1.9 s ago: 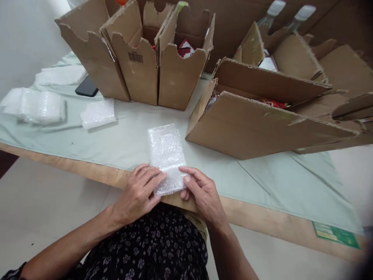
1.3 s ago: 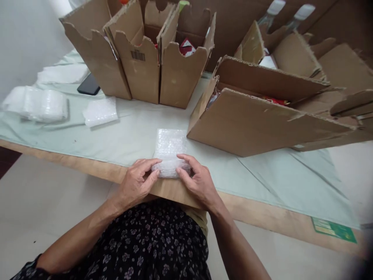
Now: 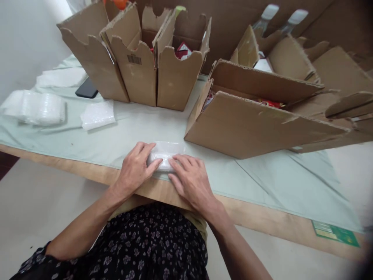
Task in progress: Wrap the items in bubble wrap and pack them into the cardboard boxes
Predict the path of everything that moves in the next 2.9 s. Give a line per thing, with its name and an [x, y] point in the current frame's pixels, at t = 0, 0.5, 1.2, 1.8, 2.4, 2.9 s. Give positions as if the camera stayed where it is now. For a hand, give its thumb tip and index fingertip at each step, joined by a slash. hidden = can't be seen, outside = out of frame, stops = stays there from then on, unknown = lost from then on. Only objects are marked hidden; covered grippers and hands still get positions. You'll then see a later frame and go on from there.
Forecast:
bubble wrap sheet: [166, 158] [169, 169] [254, 195] [287, 135] [251, 142] hidden
cardboard box with rice crackers: [256, 117] [256, 117] [256, 117] [260, 126] [263, 122] [267, 113]
left hand: [157, 157]/[155, 145] [169, 177]/[170, 165] [199, 160]/[210, 133] [210, 133]/[229, 133] [212, 132]/[231, 130] [203, 138]/[201, 87]
right hand: [173, 170]/[168, 161] [176, 181]/[171, 172] [283, 202]/[278, 186] [302, 130]/[289, 129] [264, 141]/[254, 144] outside

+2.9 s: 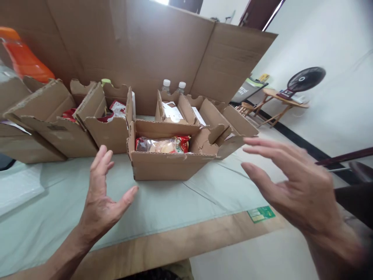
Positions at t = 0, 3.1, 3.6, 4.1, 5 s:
cardboard box with rice crackers: [170, 154] [154, 176] [152, 176] [158, 177] [154, 160]
left hand: [135, 184]/[111, 151] [122, 189]/[111, 172] [121, 189]/[110, 171] unknown
right hand: [235, 161]/[233, 150] [177, 118]/[173, 115] [185, 128]/[175, 125] [206, 173]/[186, 169] [167, 201]/[176, 182]

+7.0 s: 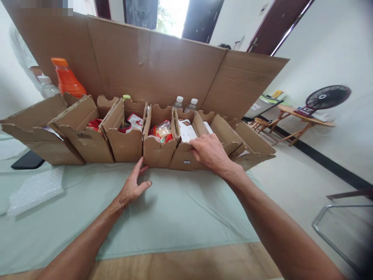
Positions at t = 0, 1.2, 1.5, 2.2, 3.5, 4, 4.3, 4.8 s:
cardboard box with maroon pouch: [127, 132] [124, 132] [126, 137] [171, 209] [172, 190] [181, 183] [183, 179] [183, 179]
left hand: [149, 180]/[142, 157] [103, 215]/[106, 199] [87, 217]/[90, 203] [107, 231]/[91, 197] unknown
right hand: [192, 148]/[191, 149] [133, 141]/[127, 130] [128, 143]/[125, 144] [236, 254]/[237, 213] [192, 215]/[191, 213] [193, 209]/[195, 207] [195, 205]/[197, 199] [195, 204]/[198, 200]

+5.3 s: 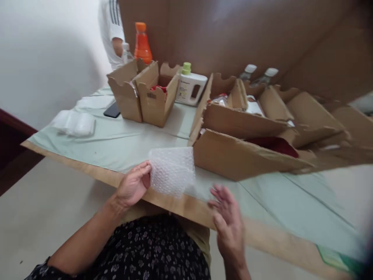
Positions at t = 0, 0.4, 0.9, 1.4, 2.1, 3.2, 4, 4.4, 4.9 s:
bubble wrap sheet: [172, 170] [197, 209] [175, 265] [198, 248] [194, 187] [189, 193] [167, 164] stops
left hand: [153, 165]/[157, 166] [163, 188]/[173, 183] [162, 259]/[177, 230] [160, 241]/[164, 227] [170, 182]/[175, 167] [167, 173]/[167, 172] [156, 177]/[164, 172] [156, 182]/[162, 174] [154, 174]/[157, 160]
right hand: [221, 210]/[224, 187] [213, 216]/[206, 209] [183, 275]/[167, 268] [262, 256]/[246, 244] [220, 197]/[218, 186] [217, 197]/[216, 197] [189, 194]/[178, 186] [177, 182]/[173, 176] [178, 180]/[177, 169]

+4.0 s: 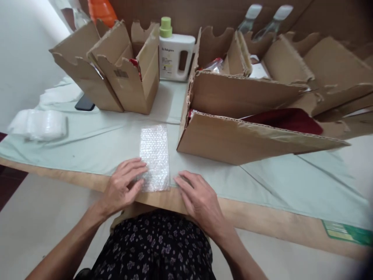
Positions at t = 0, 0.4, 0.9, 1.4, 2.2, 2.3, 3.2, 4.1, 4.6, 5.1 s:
bubble wrap sheet: [155, 158] [155, 158] [156, 157] [153, 167] [158, 170] [156, 168] [156, 190] [353, 115] [219, 144] [160, 123]
cardboard box with maroon pouch: [251, 124] [251, 124] [251, 124] [251, 124] [251, 124] [251, 124] [251, 124] [249, 129] [246, 132] [242, 129]
left hand: [143, 176]/[152, 169] [144, 181]/[149, 171] [142, 171]/[142, 156] [141, 182]/[147, 176] [142, 171]/[145, 164] [141, 168]/[142, 160] [148, 195]/[144, 171] [204, 144]/[227, 142] [204, 147]/[227, 144] [193, 148]/[174, 105]
right hand: [183, 189]/[170, 181] [167, 179]/[162, 172] [168, 175]/[166, 163] [164, 175]/[158, 174] [159, 180]/[156, 170] [161, 176]/[158, 166] [165, 209]/[171, 182] outside/[359, 116] [241, 141]/[250, 146] [315, 164]/[324, 139]

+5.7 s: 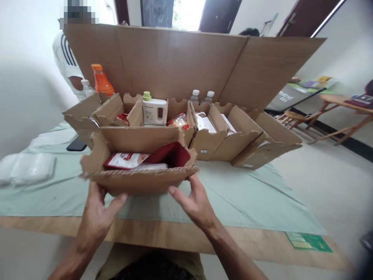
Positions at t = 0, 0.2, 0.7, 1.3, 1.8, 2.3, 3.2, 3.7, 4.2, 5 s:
cardboard box with maroon pouch: [142, 163] [189, 171] [127, 164] [126, 154] [137, 144] [149, 124] [147, 118] stops
cardboard box with red bag: [119, 113] [119, 113] [119, 113] [119, 113] [119, 113] [119, 113] [120, 122] [107, 151] [154, 198] [182, 157]
left hand: [128, 193]/[112, 172] [156, 200]/[141, 173] [126, 213]/[98, 195] [134, 216]/[114, 193] [141, 203]/[131, 178] [156, 164]/[154, 143] [116, 175]/[117, 163] [69, 167]/[71, 162] [108, 214]/[107, 202] [149, 175]/[149, 163]
right hand: [171, 187]/[174, 167] [201, 192]/[209, 175] [155, 158]/[162, 141] [152, 153]/[154, 140] [157, 160]/[156, 152] [162, 158]/[163, 153] [123, 132]/[121, 115] [122, 167]/[115, 173] [203, 222]/[197, 186] [196, 185]/[197, 180]

